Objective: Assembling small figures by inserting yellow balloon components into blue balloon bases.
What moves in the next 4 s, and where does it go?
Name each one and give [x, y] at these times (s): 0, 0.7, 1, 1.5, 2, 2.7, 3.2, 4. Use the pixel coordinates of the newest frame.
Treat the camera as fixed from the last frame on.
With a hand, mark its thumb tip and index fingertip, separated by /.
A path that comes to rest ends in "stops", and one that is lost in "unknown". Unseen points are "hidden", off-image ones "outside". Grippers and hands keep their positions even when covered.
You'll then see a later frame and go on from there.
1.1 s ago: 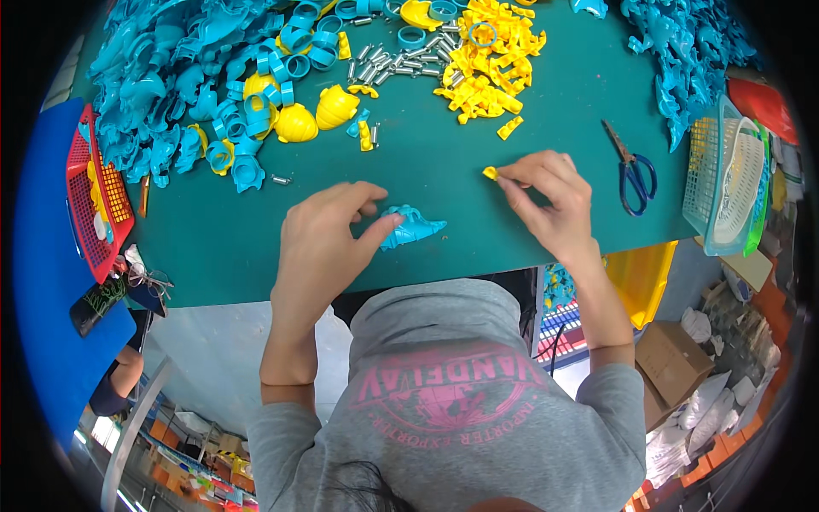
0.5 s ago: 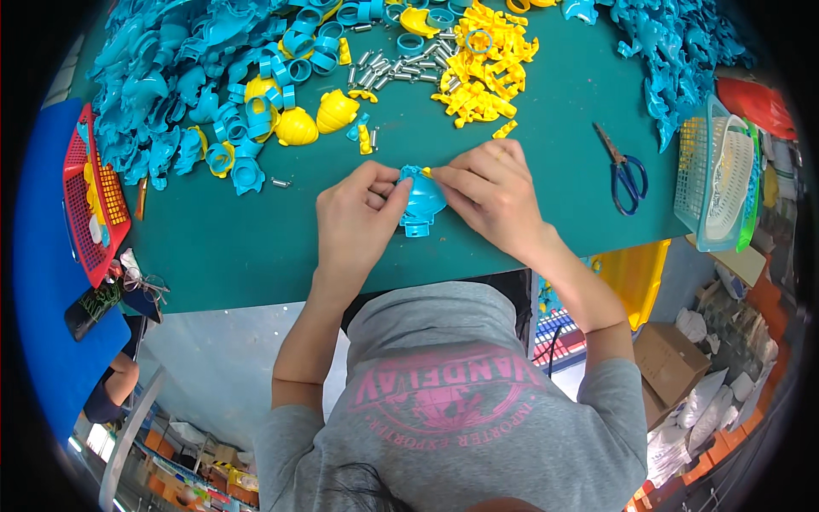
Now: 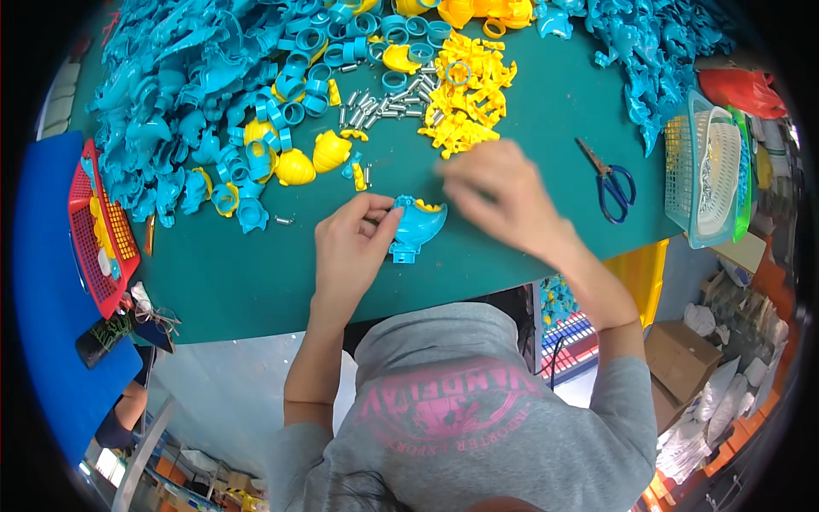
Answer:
blue plastic shell half: [416, 228] [418, 232] [422, 233] [421, 231] [422, 228] [423, 231] [414, 224] [370, 241]
small yellow ridged strip: [429, 206] [441, 235] [443, 237] [445, 236] [447, 233] [446, 239] [441, 242] [381, 220]
curved yellow plastic piece: [399, 59] [441, 145] [457, 181] [418, 206] [416, 204] [419, 208] [418, 206] [344, 235]
left hand: [396, 214]/[386, 206] [385, 237]/[377, 228] [385, 231]/[379, 225] [389, 221]/[382, 213] [387, 219]/[380, 212] [387, 219]/[384, 212] [435, 268]/[433, 259] [329, 252]/[346, 211]
right hand: [464, 186]/[450, 168] [395, 69]/[386, 42] [476, 180]/[466, 166] [439, 201]/[433, 194] [442, 203]/[436, 195] [443, 214]/[441, 205] [442, 211]/[439, 204] [384, 180]/[375, 170]

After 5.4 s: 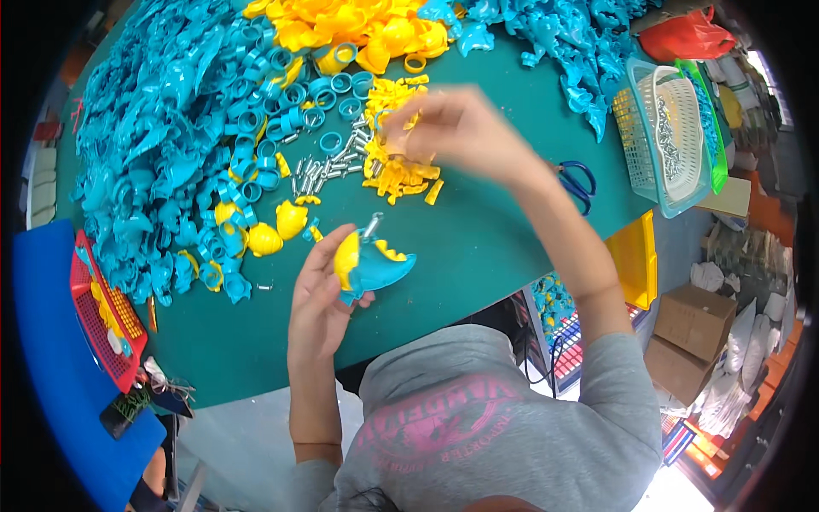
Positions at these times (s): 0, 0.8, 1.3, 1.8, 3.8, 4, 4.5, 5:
blue plastic shell half: [376, 269] [332, 256] [330, 265] [350, 264] [389, 286] [389, 266] [465, 200] [404, 267]
small yellow ridged strip: [390, 252] [337, 229] [330, 236] [349, 237] [398, 272] [398, 250] hidden hidden
curved yellow plastic piece: [346, 259] [303, 254] [300, 266] [325, 267] [356, 300] [360, 269] [458, 188] [394, 257]
small metal cylinder: [372, 227] [311, 219] [304, 228] [320, 227] [376, 287] [379, 254] [498, 183] [427, 243]
blue plastic shell half: [442, 13] [466, 22] [482, 154] [471, 175] [354, 284] [358, 259] [447, 177] [375, 256]
blue plastic ring: [331, 143] [331, 143] [331, 143] [331, 143] [331, 143] [331, 143] [352, 180] [361, 273]
left hand: [334, 278]/[346, 227] [288, 289]/[295, 233] [284, 303]/[290, 244] [330, 305]/[309, 243] [375, 300]/[360, 275] [374, 267]/[361, 239] [359, 190]/[347, 175] [376, 282]/[352, 241]
right hand: [397, 144]/[391, 130] [464, 39]/[478, 21] [502, 166]/[496, 134] [481, 199]/[453, 153] [398, 310]/[374, 259] [388, 288]/[370, 233] [457, 217]/[463, 159] [407, 285]/[392, 228]

